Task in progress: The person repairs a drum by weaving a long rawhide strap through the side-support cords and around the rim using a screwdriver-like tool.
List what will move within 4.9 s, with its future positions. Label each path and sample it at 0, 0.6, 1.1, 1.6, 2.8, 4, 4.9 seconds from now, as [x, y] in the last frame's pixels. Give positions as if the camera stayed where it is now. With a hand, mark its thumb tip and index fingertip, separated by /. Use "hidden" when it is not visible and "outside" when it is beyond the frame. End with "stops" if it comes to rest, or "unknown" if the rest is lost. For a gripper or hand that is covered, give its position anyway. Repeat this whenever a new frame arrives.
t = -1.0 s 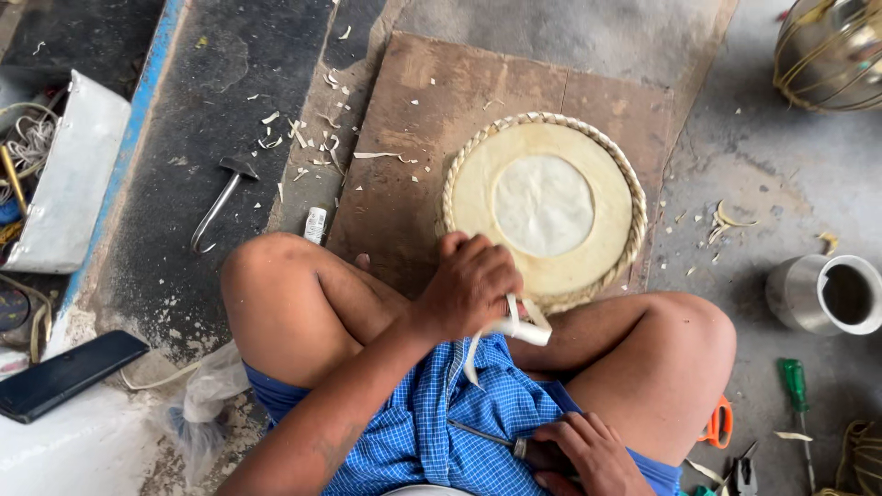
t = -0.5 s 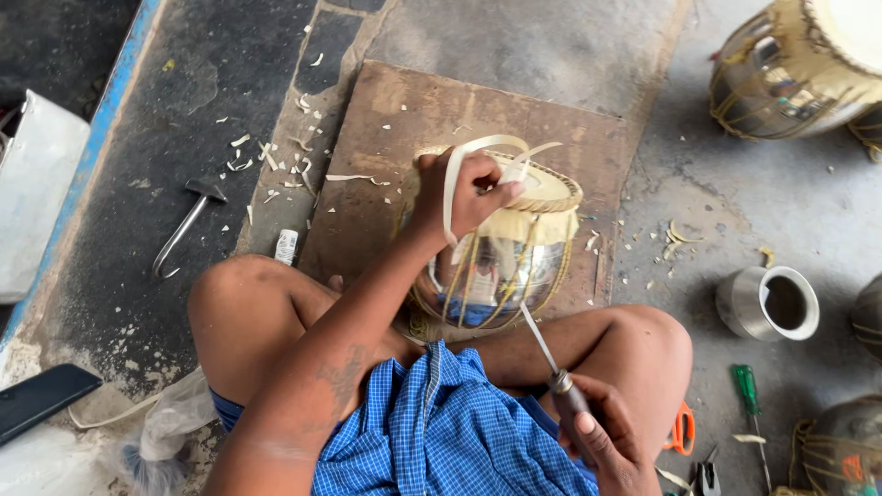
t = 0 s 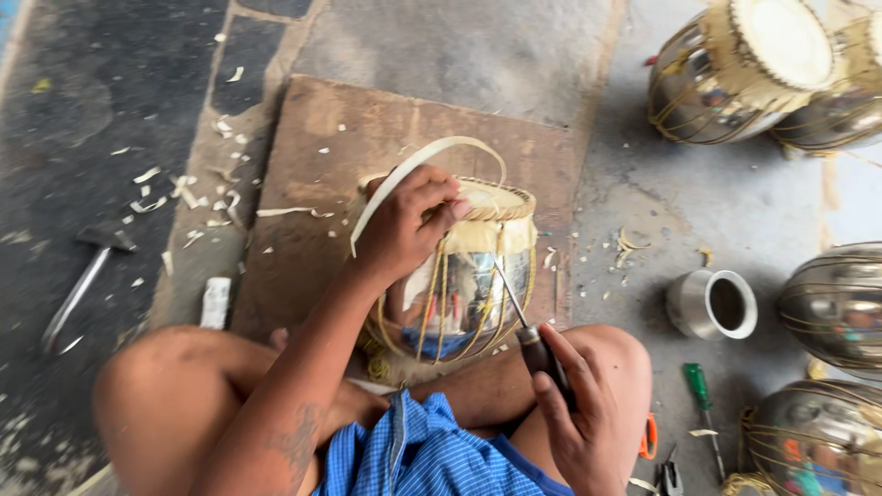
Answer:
metal drum with plain hide head: [453, 269] [437, 262] [438, 261] [457, 273] [463, 274] [469, 265] [462, 255]
long rawhide strap: [425, 152] [428, 146] [434, 126] [507, 293] [494, 290] [512, 248] [507, 169]
awl with dark wooden handle: [528, 335] [504, 301] [490, 288] [485, 359] [494, 371] stops
left hand: [468, 208]/[454, 204] [462, 205]/[447, 210] [467, 210]/[455, 213] [493, 274]/[477, 270] [495, 288]/[480, 280] [492, 288]/[481, 284] [500, 296]/[494, 282]
right hand: [540, 381]/[550, 339] [508, 343]/[518, 299] [490, 321]/[497, 275] [490, 390]/[505, 333] [514, 321]/[506, 306] [526, 295]/[523, 274] [540, 354]/[567, 337]

